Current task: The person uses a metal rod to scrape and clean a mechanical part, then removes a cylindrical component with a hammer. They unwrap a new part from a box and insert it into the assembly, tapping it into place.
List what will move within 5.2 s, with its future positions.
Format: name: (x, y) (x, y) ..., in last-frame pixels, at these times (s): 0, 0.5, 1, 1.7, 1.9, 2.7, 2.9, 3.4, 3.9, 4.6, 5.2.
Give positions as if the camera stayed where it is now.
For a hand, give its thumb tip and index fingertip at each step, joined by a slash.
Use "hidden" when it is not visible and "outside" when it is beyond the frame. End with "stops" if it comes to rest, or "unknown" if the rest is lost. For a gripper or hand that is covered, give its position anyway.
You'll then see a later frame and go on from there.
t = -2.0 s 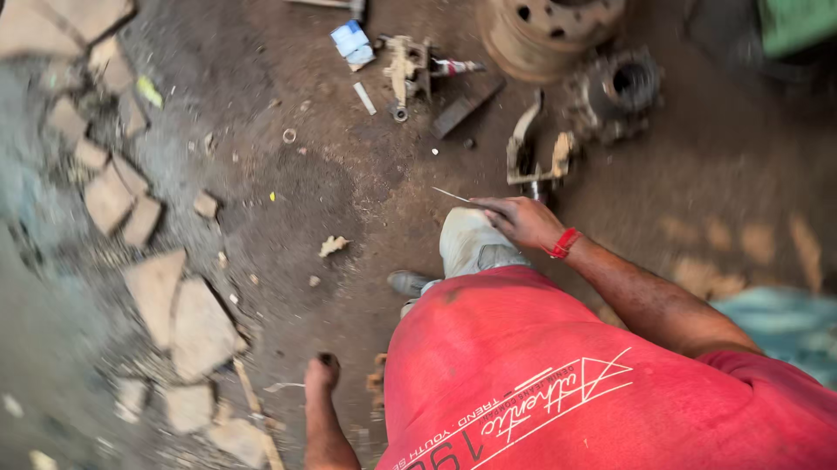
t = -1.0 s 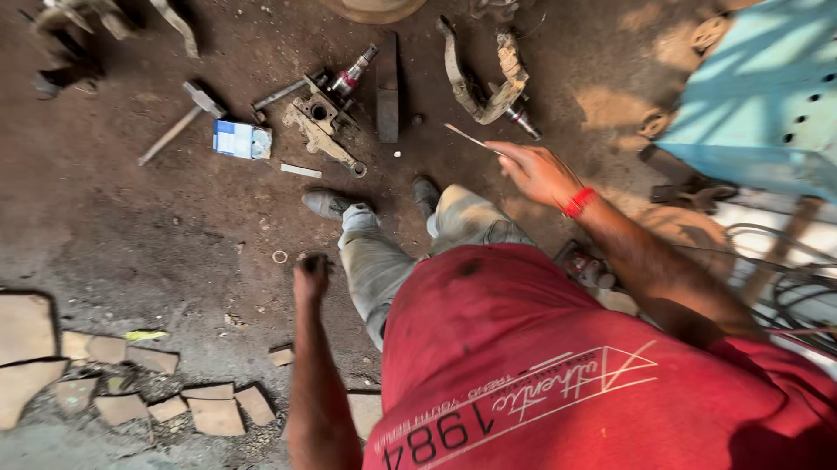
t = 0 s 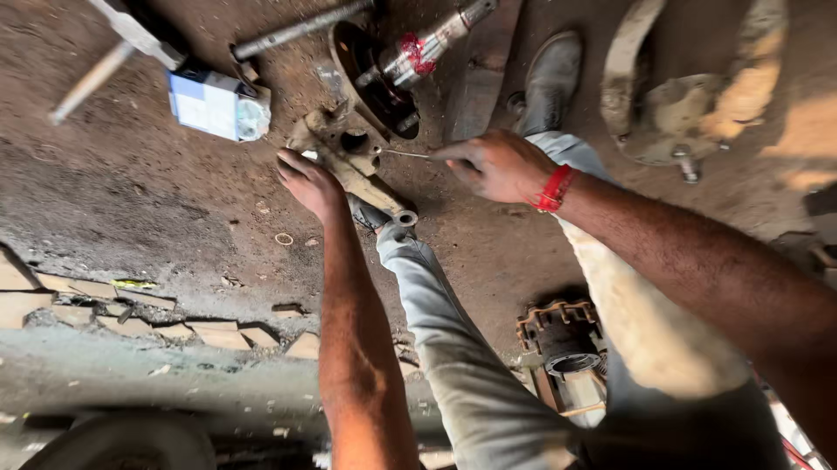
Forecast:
thin metal scraping rod: (418, 155) (397, 133) (395, 125) (391, 126) (393, 131) (395, 113) (397, 121) (399, 117) (390, 129) (385, 156) (395, 142)
steering knuckle with straight arm and red-greased spindle: (358, 125) (372, 119) (373, 113) (377, 118) (378, 115) stops
left hand: (281, 147)/(276, 155) (284, 141)/(296, 131) (291, 132)/(295, 136) (302, 138)/(302, 142) (300, 139)/(301, 142) (297, 133)/(302, 134) (299, 133)/(311, 125) (294, 125)/(305, 120) (299, 130)/(312, 121) (297, 132)/(303, 137) (294, 129)/(298, 127)
right hand: (459, 163)/(443, 156) (424, 136)/(406, 131) (427, 130)/(412, 128) (418, 134)/(397, 126) (419, 146)/(431, 140) (418, 113)/(407, 114) (418, 124)/(405, 124) (414, 109)/(401, 117) (424, 144)/(397, 130) (401, 188)/(390, 160) (416, 153)/(399, 142)

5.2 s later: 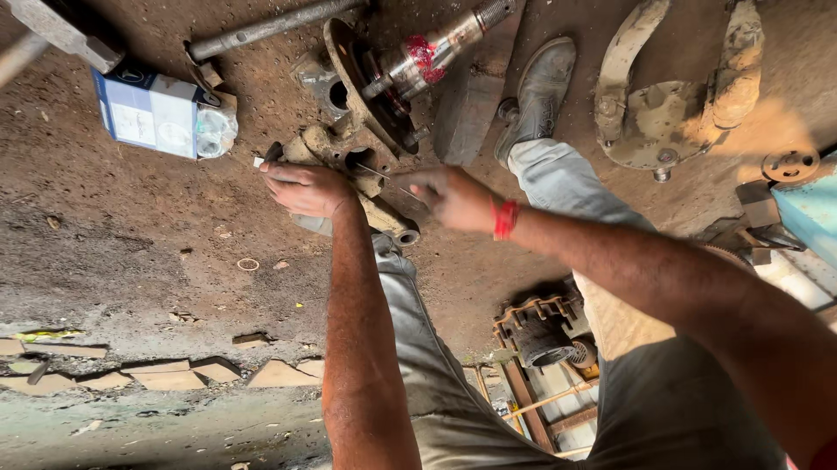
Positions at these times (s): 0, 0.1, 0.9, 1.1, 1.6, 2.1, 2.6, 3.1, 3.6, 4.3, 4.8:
thin metal scraping rod: (390, 180) (388, 169) (389, 184) (394, 193) (395, 154) (383, 177) (465, 201) (399, 342) (387, 395) (298, 428) (185, 410)
left hand: (262, 166)/(264, 159) (263, 165)/(263, 161) (269, 173)/(271, 172) (266, 169)/(268, 172) (260, 165)/(271, 154) (259, 162)/(260, 159) (271, 184)/(270, 164) (295, 392)/(292, 381) (343, 452)/(340, 456) outside outside
right hand: (416, 193)/(394, 180) (409, 175)/(388, 172) (441, 212)/(399, 180) (432, 221)/(401, 178) (410, 152)/(394, 155) (436, 210)/(396, 180) (487, 233)/(483, 217) (420, 376)/(416, 367) (400, 423)/(400, 399) (291, 438)/(294, 420) (162, 456)/(185, 432)

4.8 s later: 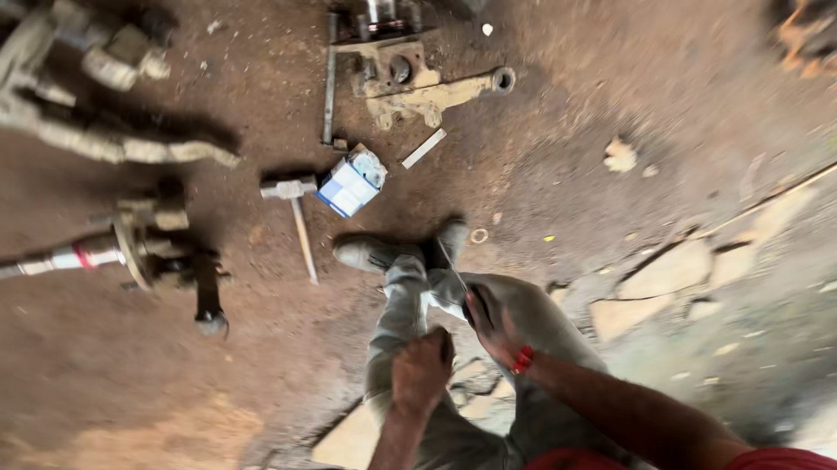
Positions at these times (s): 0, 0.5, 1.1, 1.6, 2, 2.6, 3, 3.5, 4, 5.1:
thin metal scraping rod: (456, 272) (448, 167) (414, 371) (425, 445) (427, 325) (430, 175) (431, 163) (431, 149) (424, 154) (406, 138)
steering knuckle with straight arm and red-greased spindle: (399, 69) (399, 69) hidden hidden hidden (413, 71) (399, 55) stops
left hand: (447, 342)/(441, 350) (398, 98)/(387, 90) (370, 415)/(364, 402) outside/(390, 469) outside (417, 81)/(411, 69) (411, 49)/(399, 27) (411, 47)/(398, 33) (406, 43)/(390, 36) (404, 46)/(386, 26)
right hand: (469, 302)/(471, 285) (451, 194)/(448, 178) (416, 392)/(420, 378) (443, 439)/(442, 425) (450, 437)/(450, 429) (442, 191)/(427, 204) (426, 170)/(426, 171) (435, 171)/(434, 154) (426, 180)/(427, 161) (409, 153)/(404, 151)

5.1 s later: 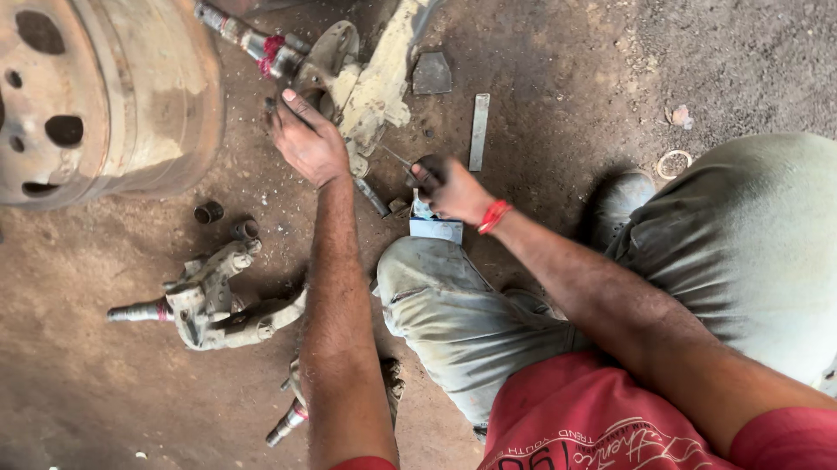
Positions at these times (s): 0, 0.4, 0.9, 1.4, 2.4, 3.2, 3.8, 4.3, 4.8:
right hand: (419, 174)/(418, 175) (414, 177)/(413, 168) (420, 180)/(412, 168) (419, 162)/(411, 158) (413, 158)/(415, 176) (435, 179)/(441, 182) (427, 183)/(435, 186) (412, 166)/(412, 168) (406, 165)/(415, 173)

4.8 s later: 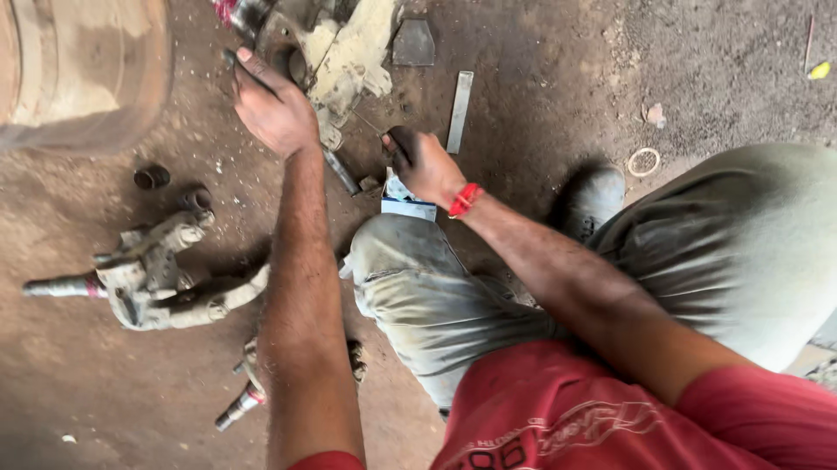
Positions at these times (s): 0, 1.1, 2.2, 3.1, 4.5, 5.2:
thin metal scraping rod: (377, 131) hidden hidden hidden (366, 115) (441, 135)
left hand: (244, 50)/(247, 53) (244, 43)/(249, 44) (239, 39)/(245, 38) (244, 48)/(255, 45) (238, 33)/(238, 32) (244, 31)/(249, 35)
right hand: (385, 141)/(394, 151) (387, 133)/(399, 154) (396, 140)/(403, 150) (384, 139)/(390, 149) (374, 122)/(382, 137) (442, 153)/(434, 168)

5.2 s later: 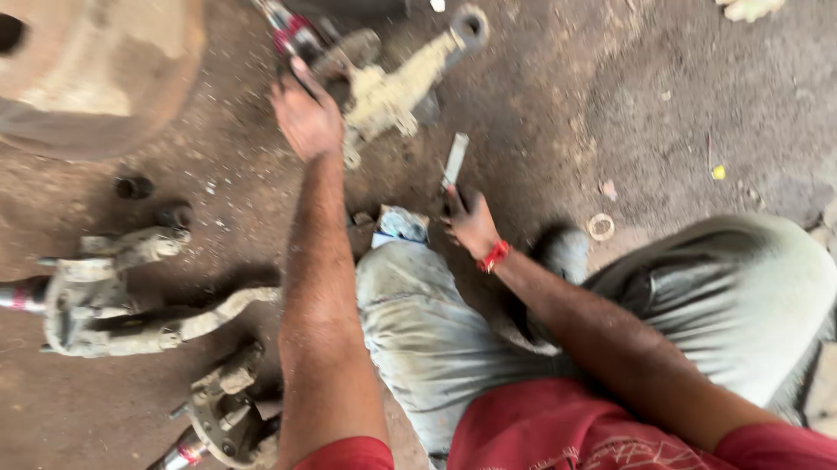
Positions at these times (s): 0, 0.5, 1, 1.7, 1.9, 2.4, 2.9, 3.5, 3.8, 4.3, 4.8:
thin metal scraping rod: (445, 176) (391, 164) (391, 151) (389, 150) (384, 150) (389, 160) (369, 139) (379, 190) (471, 164) (517, 165) (517, 165)
left hand: (296, 62)/(291, 70) (294, 63)/(287, 65) (289, 50)/(282, 54) (292, 64)/(284, 68) (295, 63)/(284, 65) (290, 58)/(288, 65) (292, 63)/(281, 65) (289, 63)/(287, 64) (295, 54)/(283, 48) (257, 61)/(268, 38) (373, 74)/(357, 57)
right hand: (445, 191)/(434, 205) (407, 184)/(413, 210) (402, 172)/(409, 195) (396, 170)/(403, 190) (396, 169)/(404, 194) (399, 172)/(401, 195) (382, 150)/(385, 175) (407, 208)/(412, 214) (473, 192)/(466, 205) (479, 161)/(471, 170) (416, 241)/(447, 170)

